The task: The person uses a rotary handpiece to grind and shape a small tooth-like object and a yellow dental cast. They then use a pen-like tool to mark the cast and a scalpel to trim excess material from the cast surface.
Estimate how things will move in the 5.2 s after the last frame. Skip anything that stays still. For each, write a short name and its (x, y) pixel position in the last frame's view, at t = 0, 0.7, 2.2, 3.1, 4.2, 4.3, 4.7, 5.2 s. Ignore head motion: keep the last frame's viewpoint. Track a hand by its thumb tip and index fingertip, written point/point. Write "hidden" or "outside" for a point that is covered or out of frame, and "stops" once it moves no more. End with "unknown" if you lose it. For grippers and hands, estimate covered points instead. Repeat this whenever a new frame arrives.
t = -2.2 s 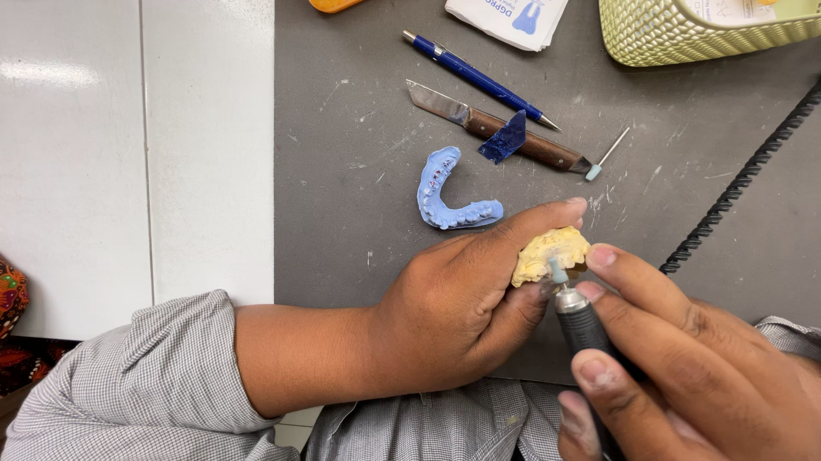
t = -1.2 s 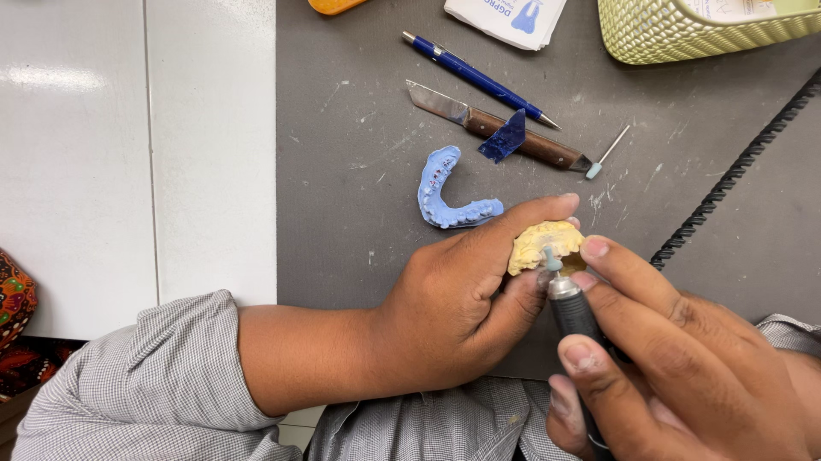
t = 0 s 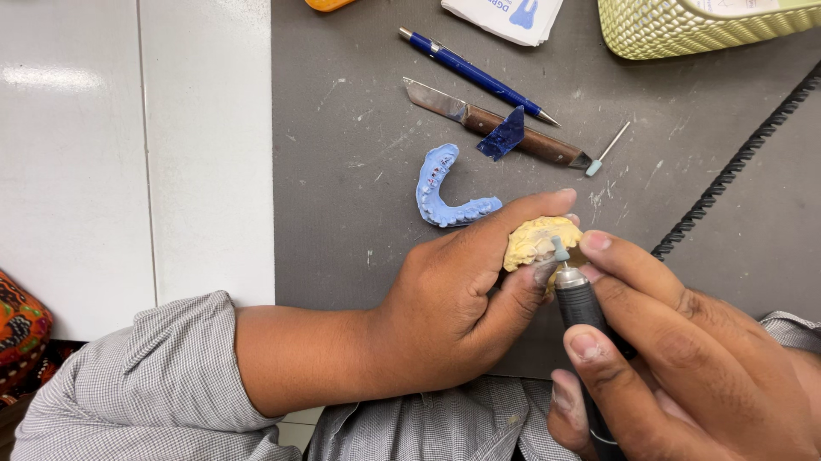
yellow dental cast: (541, 242) (546, 243) (551, 261) (549, 261) (551, 252) (557, 260) (568, 290) (514, 317)
black rotary handpiece: (588, 325) (582, 330) (598, 361) (594, 355) (598, 366) (637, 383) (659, 403) (638, 428)
left hand: (542, 265)/(552, 198) (544, 267)/(553, 203) (544, 295)/(559, 210) (545, 285)/(559, 210) (551, 279)/(570, 208) (549, 277)/(575, 220) (545, 293)/(595, 256) (502, 290)/(563, 325)
right hand: (564, 356)/(581, 323) (555, 363)/(572, 326) (580, 370)/(589, 321) (582, 360)/(608, 311) (596, 392)/(598, 367) (636, 408)/(629, 353) (684, 418)/(637, 322) (635, 394)/(606, 349)

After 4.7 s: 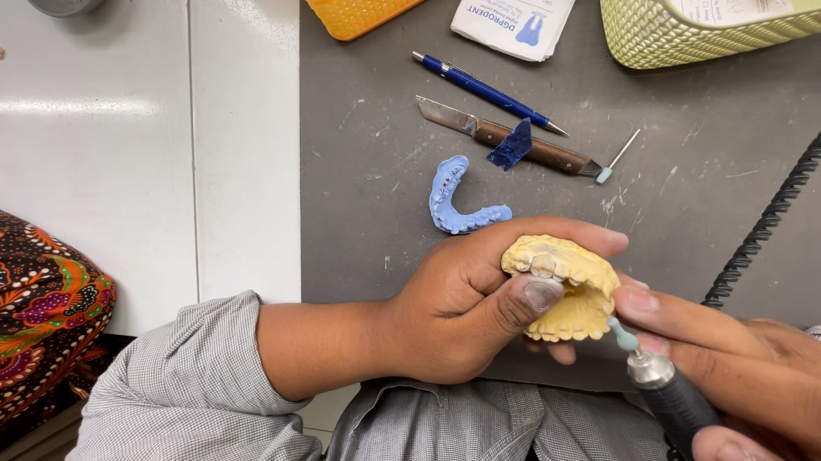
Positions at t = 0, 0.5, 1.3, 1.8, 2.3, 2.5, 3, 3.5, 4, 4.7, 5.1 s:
yellow dental cast: (564, 284) (517, 311) (523, 325) (549, 274) (549, 270) (550, 273) (549, 266) (550, 267) (551, 274) (545, 269) (548, 283)
black rotary handpiece: (684, 412) (667, 441) (675, 428) (645, 365) (659, 364) (662, 367) (660, 374) (617, 361) (626, 361) (604, 355) (630, 390)
left hand: (538, 284)/(593, 255) (503, 284)/(566, 320) (514, 303)/(564, 321) (541, 291)/(564, 215) (534, 274)/(575, 204) (532, 279)/(575, 211) (539, 279)/(574, 215) (545, 290)/(561, 219) (537, 278)/(573, 228) (540, 287)/(548, 228) (530, 290)/(571, 248)
right hand: (709, 427)/(660, 330) (664, 407)/(630, 358) (692, 425)/(636, 350) (654, 390)/(636, 326) (609, 381)/(638, 313) (613, 385)/(639, 307) (610, 387)/(635, 317) (590, 396)/(592, 339) (635, 374)/(621, 306) (601, 368)/(598, 324) (640, 410)/(635, 324)

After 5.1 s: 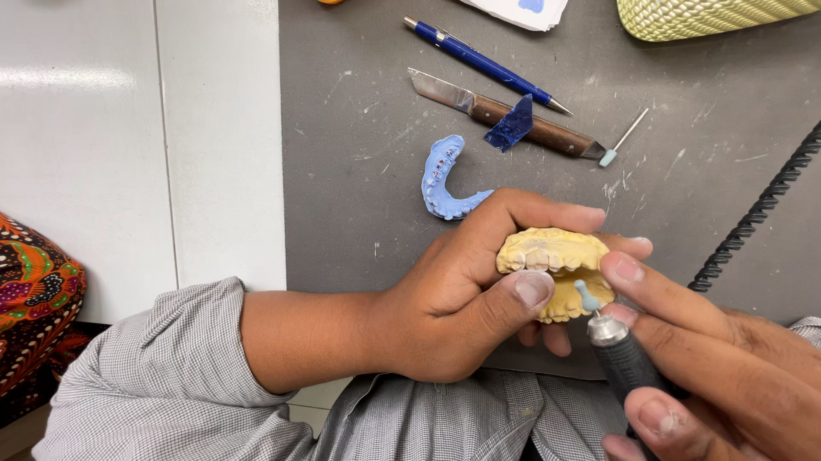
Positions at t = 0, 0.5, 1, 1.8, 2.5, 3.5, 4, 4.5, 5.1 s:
yellow dental cast: (557, 266) (579, 258) (570, 252) (551, 226) (545, 224) stops
black rotary handpiece: (636, 378) (729, 314) (711, 298) (612, 332) (596, 330) (590, 332) stops
left hand: (538, 274)/(581, 228) (572, 273)/(597, 218) (562, 270)/(585, 206) (540, 259)/(556, 179) (542, 254)/(554, 179) (538, 261)/(553, 178) (539, 259)/(558, 174) (537, 257)/(555, 177) (537, 260)/(552, 178)
right hand: (648, 400)/(641, 309) (625, 287)/(674, 248) (604, 274)/(664, 237) (577, 359)/(610, 301) (566, 346)/(601, 302) (567, 348)/(601, 313) (565, 350)/(601, 311) (568, 347)/(600, 306) (566, 352)/(595, 302)

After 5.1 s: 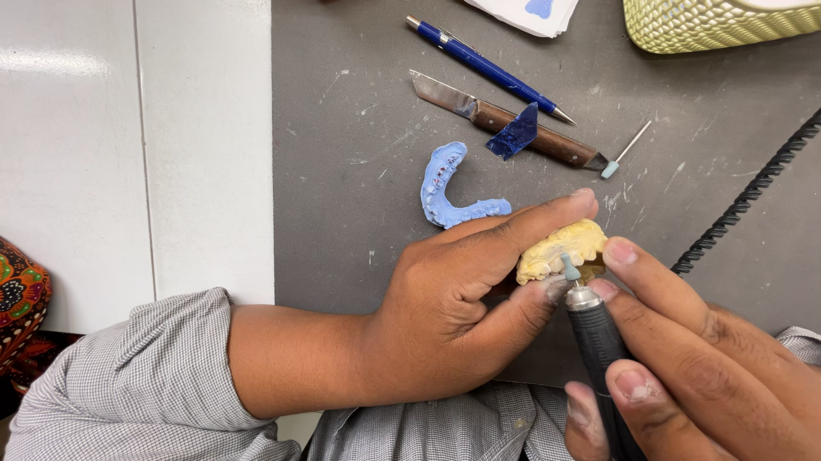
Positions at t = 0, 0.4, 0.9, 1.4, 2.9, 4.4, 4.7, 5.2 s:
black rotary handpiece: (605, 359) (611, 359) (610, 360) (604, 362) (596, 365) (607, 360) (600, 369) (768, 312)
left hand: (555, 283)/(576, 197) (557, 284)/(577, 202) (557, 284)/(579, 203) (554, 280)/(577, 199) (556, 283)/(577, 202) (554, 286)/(578, 202) (539, 291)/(568, 212) (553, 273)/(575, 206)
right hand: (576, 376)/(618, 334) (578, 375)/(620, 333) (576, 377)/(617, 338) (578, 377)/(614, 344) (571, 386)/(602, 347) (586, 377)/(616, 348) (594, 391)/(626, 362) (630, 266)/(682, 211)

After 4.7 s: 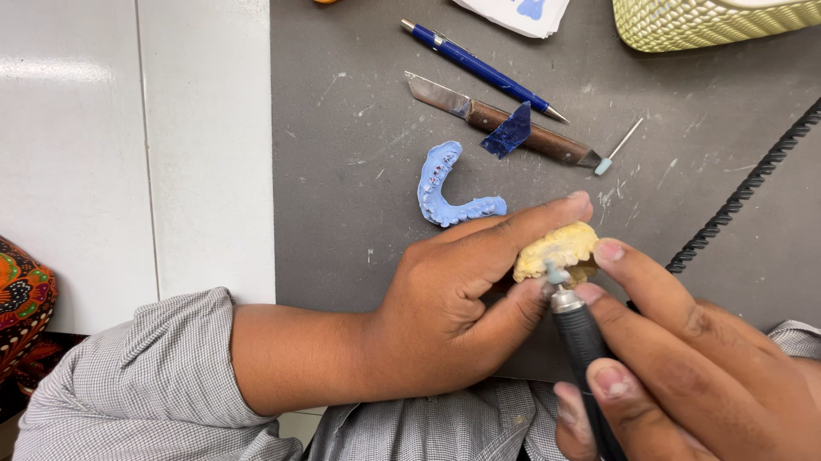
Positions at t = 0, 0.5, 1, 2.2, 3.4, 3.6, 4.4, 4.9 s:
yellow dental cast: (557, 252) (551, 246) (583, 252) (574, 193) stops
black rotary handpiece: (591, 359) (745, 295) (755, 291) (793, 261) outside (752, 249) (663, 285) (647, 277)
small ivory tooth crown: hidden hidden hidden (575, 251) (578, 254) (585, 264) (588, 303) (589, 291)
left hand: (531, 284)/(557, 207) (541, 264)/(561, 200) (571, 264)/(565, 235) (566, 278)/(549, 237) (560, 280)/(555, 251) (569, 292)/(554, 276) (566, 329)/(551, 303) (571, 314)/(547, 298)
right hand: (587, 381)/(615, 350) (615, 256)/(661, 202) (615, 278)/(694, 211) (691, 265)/(717, 216) (760, 213)/(743, 184) (688, 264)/(713, 238) (571, 324)/(657, 269) (569, 321)/(651, 261)

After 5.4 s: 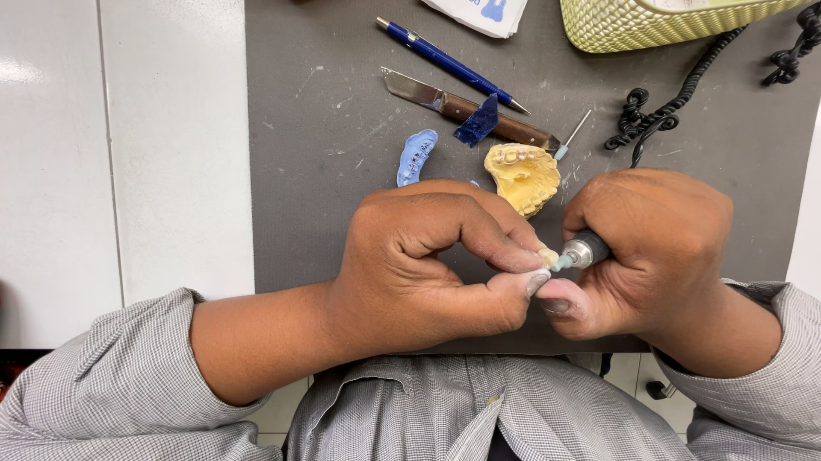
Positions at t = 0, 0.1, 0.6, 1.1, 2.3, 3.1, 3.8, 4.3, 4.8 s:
black rotary handpiece: (588, 248) (590, 245) (589, 250) (591, 245) (592, 253) (588, 255) (589, 256) (592, 251) (606, 254)

